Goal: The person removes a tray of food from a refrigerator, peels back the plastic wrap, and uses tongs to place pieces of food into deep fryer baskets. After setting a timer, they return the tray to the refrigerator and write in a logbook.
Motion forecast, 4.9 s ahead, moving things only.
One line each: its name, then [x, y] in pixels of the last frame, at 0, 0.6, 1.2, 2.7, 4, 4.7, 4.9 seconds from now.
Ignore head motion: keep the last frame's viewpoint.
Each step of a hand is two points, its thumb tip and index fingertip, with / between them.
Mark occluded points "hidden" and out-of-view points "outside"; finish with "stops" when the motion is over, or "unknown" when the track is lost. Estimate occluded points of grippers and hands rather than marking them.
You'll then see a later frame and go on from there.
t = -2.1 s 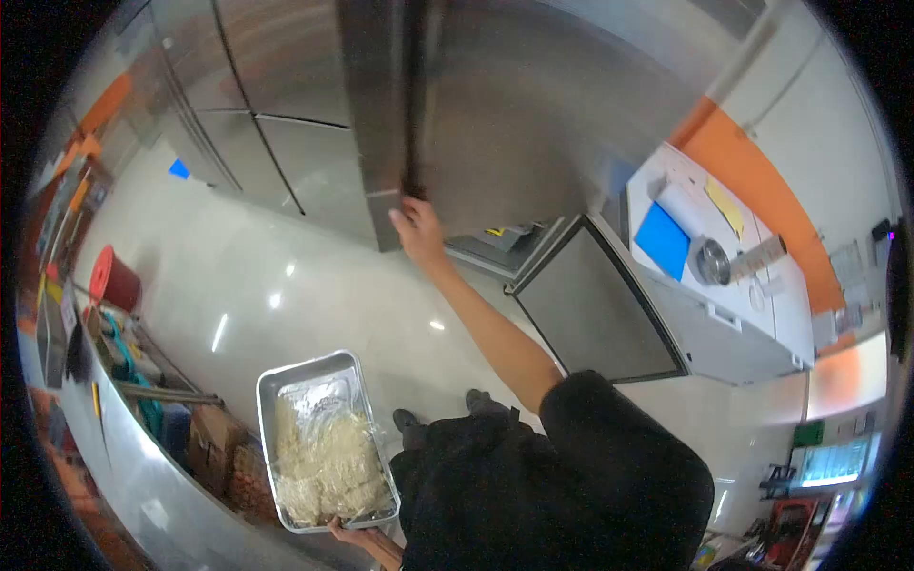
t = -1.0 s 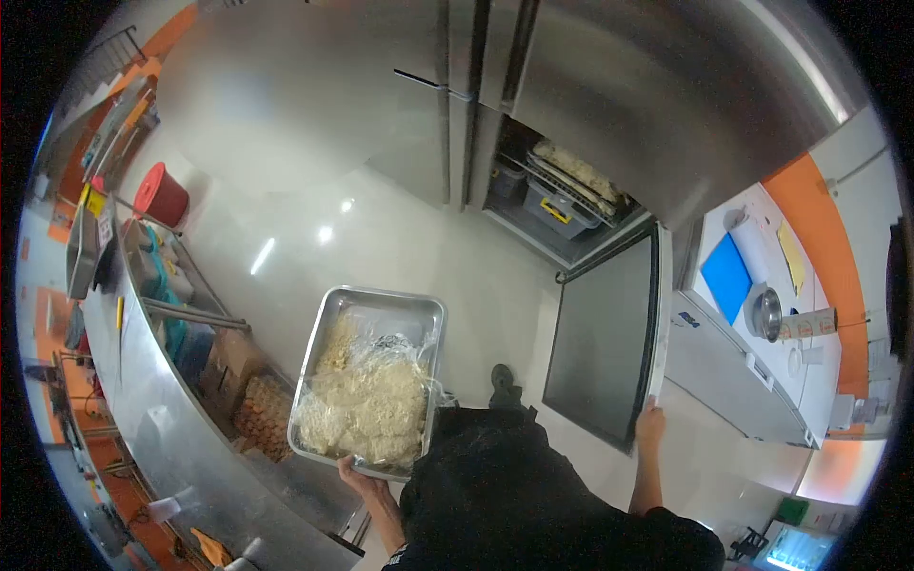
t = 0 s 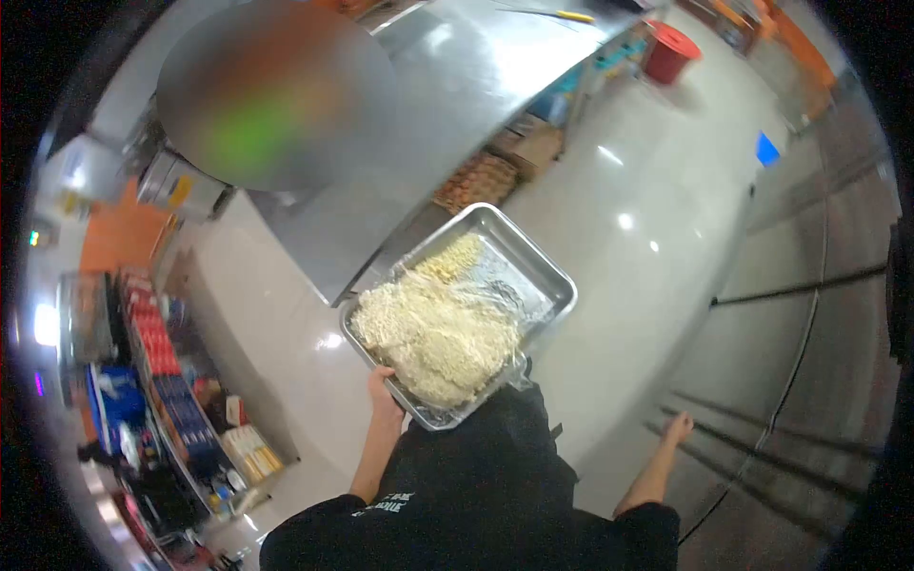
steel food tray: [457, 314] [461, 320] [458, 320] [422, 245] [421, 218] [425, 225] [427, 226]
lower steel refrigerator door: [685, 478] [692, 511] stops
deep steel pan with green colander: [172, 308] [172, 308] [172, 308] [527, 65] [510, 92] stops
clear plastic wrap: [450, 328] [446, 327] [452, 327] [403, 219] [405, 206] stops
left hand: [390, 367]/[401, 354] [392, 370]/[396, 356] [388, 371]/[396, 360] [336, 203]/[353, 203] [359, 147]/[368, 161] [364, 144]/[359, 161] [361, 139]/[360, 160]
right hand: [686, 411]/[684, 413] [548, 294]/[533, 294] [566, 288]/[573, 304] [568, 127]/[554, 128] [468, 240]/[468, 240] [428, 230]/[423, 242] [457, 224]/[454, 232]

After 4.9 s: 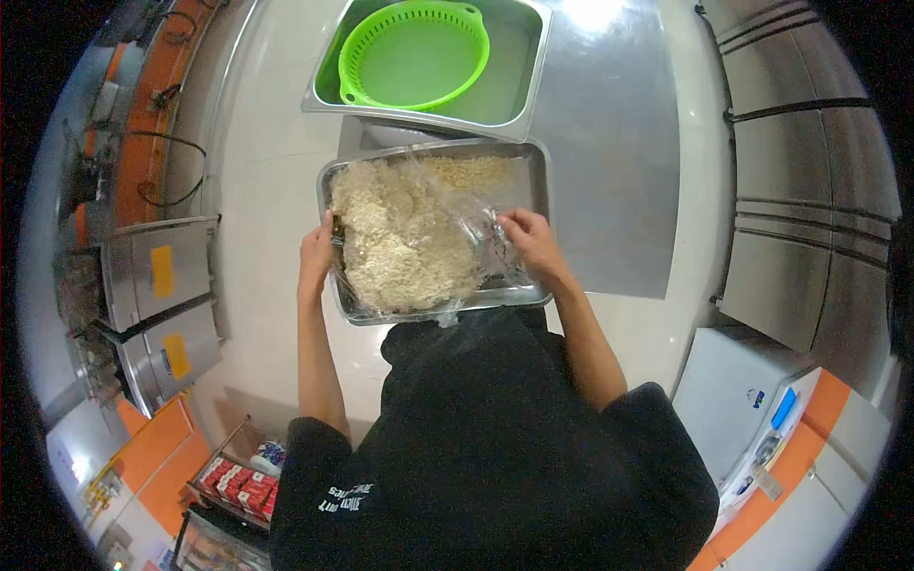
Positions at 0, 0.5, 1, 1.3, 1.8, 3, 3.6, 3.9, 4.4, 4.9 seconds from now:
clear plastic wrap: [431, 236] [459, 232] [474, 232] [481, 228] [486, 229] [490, 237] [486, 238] [414, 239] [374, 262] [371, 282]
left hand: [331, 214]/[340, 231] [517, 266]/[502, 238] [495, 276]/[493, 271] [488, 280]/[487, 275] [468, 274]/[463, 271] [473, 261]/[472, 264] [499, 276]/[488, 263] [473, 284]/[446, 262] [335, 291]/[333, 287] [343, 296]/[349, 289]
right hand: [501, 219]/[498, 227] [552, 198]/[545, 193] [589, 185]/[590, 187] [601, 168]/[609, 177] [591, 209]/[582, 215] [583, 242]/[581, 239] [595, 246]/[587, 229] [430, 243]/[412, 208] [565, 200]/[578, 190] [548, 232]/[561, 225]

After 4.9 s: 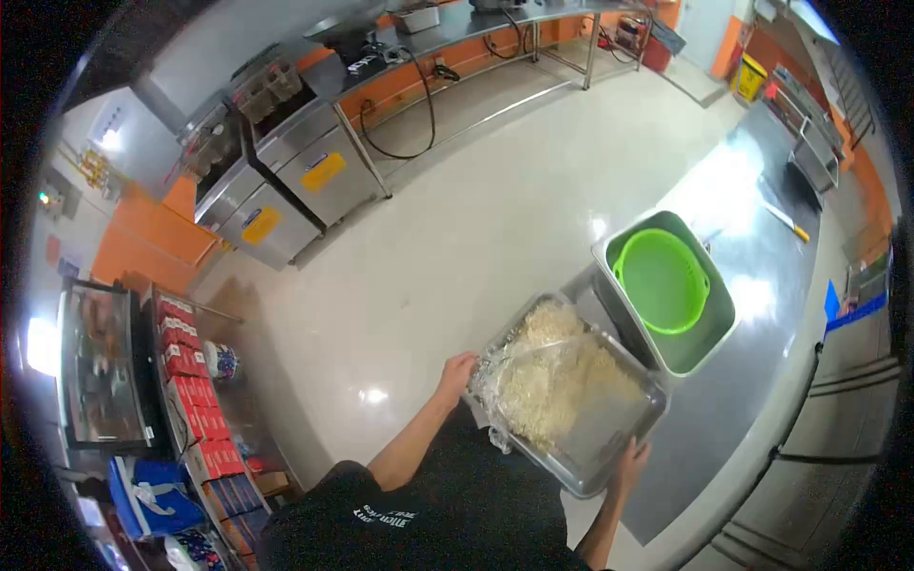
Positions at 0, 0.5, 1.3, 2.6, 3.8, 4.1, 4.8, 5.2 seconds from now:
steel food tray: [568, 394] [462, 299] [387, 138] [356, 84] stops
clear plastic wrap: [511, 374] [395, 291] [349, 135] [342, 81] stops
metal tongs: hidden hidden hidden hidden [216, 144] [214, 141] [213, 81] [272, 41]
left hand: [474, 360]/[479, 359] [365, 289]/[375, 290] [331, 140]/[333, 147] [318, 84]/[318, 83] [301, 254]/[309, 260] [283, 246]/[290, 249] [252, 213]/[257, 215] [287, 100]/[294, 101]
right hand: [637, 438]/[642, 439] [532, 324]/[541, 329] [418, 115]/[423, 122] [376, 81]/[381, 86] [214, 152]/[217, 154] [213, 147]/[214, 148] [206, 78]/[209, 81] [275, 32]/[275, 33]

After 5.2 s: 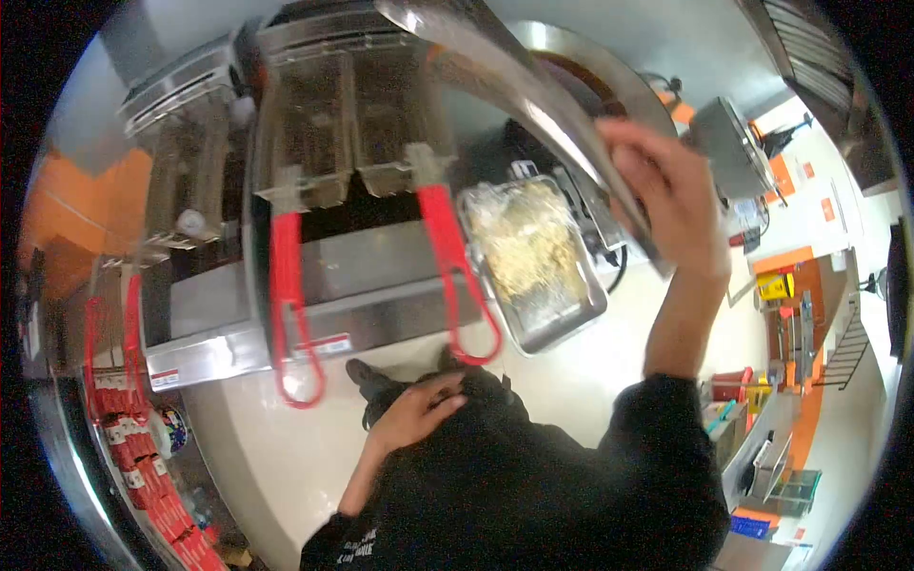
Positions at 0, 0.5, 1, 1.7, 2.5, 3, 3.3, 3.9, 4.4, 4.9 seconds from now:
metal tongs: [536, 114] [590, 295] [582, 318] [588, 309] [644, 304] [585, 302] [589, 301] [651, 279] [477, 60] [422, 69]
small breaded cutlet: hidden hidden hidden hidden hidden [534, 312] [535, 310] [591, 259] [398, 66] [392, 98]
long breaded cutlet: hidden hidden hidden [561, 259] [579, 278] [529, 275] stops
left hand: [459, 404]/[460, 378] [608, 315]/[604, 310] [559, 336]/[554, 344] [474, 341]/[474, 352] [454, 323]/[454, 339] [444, 316]/[444, 331] [444, 312]/[441, 326] [438, 315]/[434, 329] [396, 346]/[398, 362] [371, 360]/[377, 375]
right hand: [621, 153]/[598, 129] [623, 337]/[627, 319] [602, 338]/[597, 358] [606, 334]/[605, 339] [676, 327]/[678, 321] [629, 330]/[628, 320] [626, 327]/[630, 321] [687, 308]/[690, 293] [510, 77]/[518, 72] [448, 77]/[449, 71]

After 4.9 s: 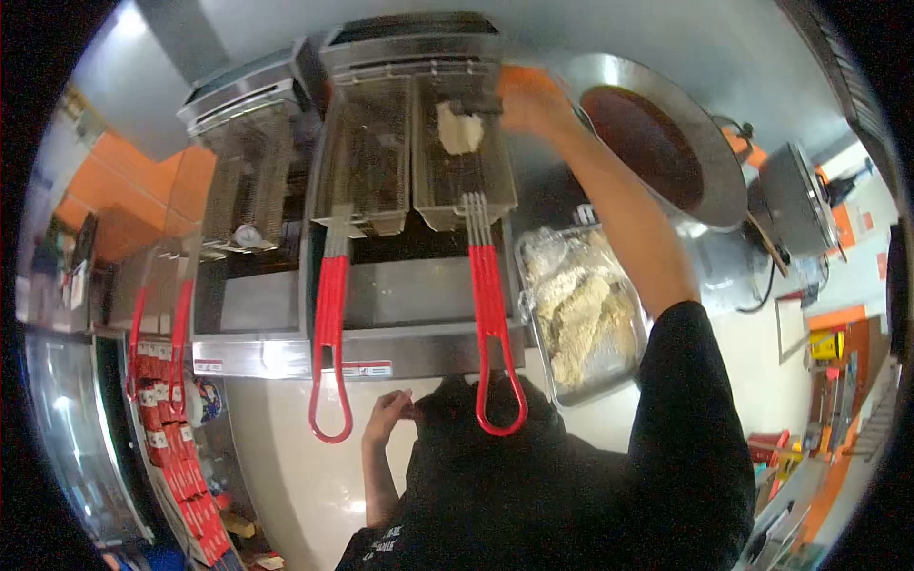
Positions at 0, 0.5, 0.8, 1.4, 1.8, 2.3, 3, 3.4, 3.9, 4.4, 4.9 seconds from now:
metal tongs: [486, 107] [645, 346] [611, 371] [664, 369] [680, 339] [529, 135] [640, 275] [650, 355] [638, 338] [678, 277] [428, 109]
long breaded cutlet: [578, 328] [578, 328] [578, 328] [627, 329] [633, 299] [467, 128] [455, 160] stops
broad breaded cutlet: hidden hidden hidden hidden hidden [610, 318] [610, 318] [610, 318] [604, 317] [630, 231] [373, 110]
left hand: [407, 391]/[411, 405] [431, 368]/[432, 378] [452, 360]/[444, 373] [464, 363]/[456, 380] [460, 366]/[456, 377] [413, 378]/[414, 394] [432, 365]/[433, 376] [471, 353]/[461, 368] [462, 363]/[457, 375] [446, 373]/[449, 383] [418, 457]/[417, 433]
right hand: [511, 119]/[514, 111] [671, 381]/[670, 385] [635, 400]/[632, 401] [686, 398]/[692, 392] [710, 378]/[714, 361] [565, 163]/[572, 149] [672, 315]/[675, 314] [669, 387]/[669, 388] [656, 367]/[659, 362] [705, 328]/[705, 314] [451, 125]/[475, 135]

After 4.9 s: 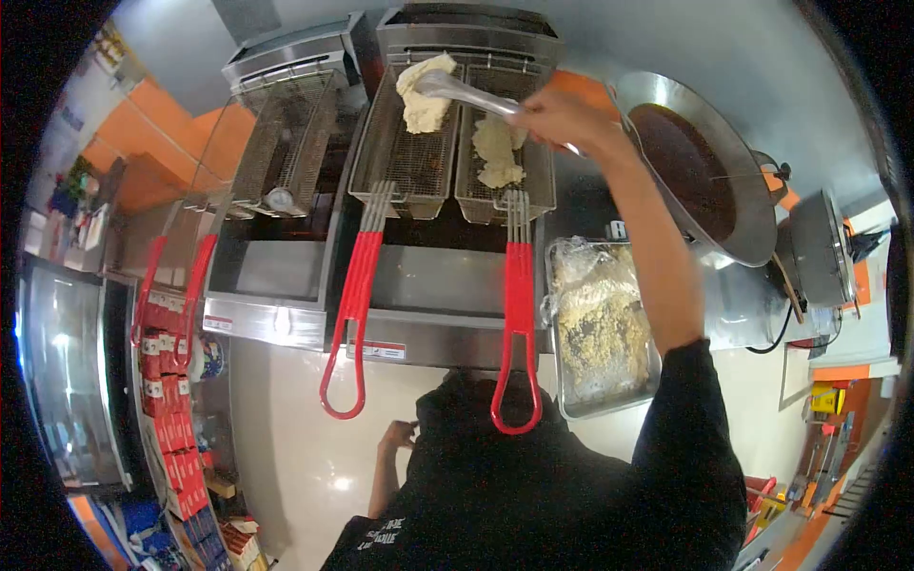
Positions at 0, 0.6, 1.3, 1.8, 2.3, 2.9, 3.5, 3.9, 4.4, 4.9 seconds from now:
metal tongs: [486, 100] [458, 85] [683, 281] [420, 137] [413, 146] [413, 132] [280, 96] [349, 67] [397, 135] [411, 111]
broad breaded cutlet: [426, 93] [423, 126] stops
left hand: [415, 444]/[417, 421] [424, 445]/[426, 442] [422, 423]/[424, 418] [420, 443]/[426, 443] [425, 435]/[427, 431] [419, 439]/[424, 445] [419, 437]/[423, 441] [425, 440]/[430, 443] [418, 437]/[423, 442] [419, 443]/[423, 447]
right hand: [507, 120]/[529, 133] [490, 107]/[508, 100] [709, 339]/[715, 320] [449, 129]/[456, 114] [432, 128]/[433, 123] [427, 114]/[432, 113] [309, 74]/[313, 66] [387, 60]/[393, 41] [422, 123]/[427, 110] [444, 93]/[443, 88]

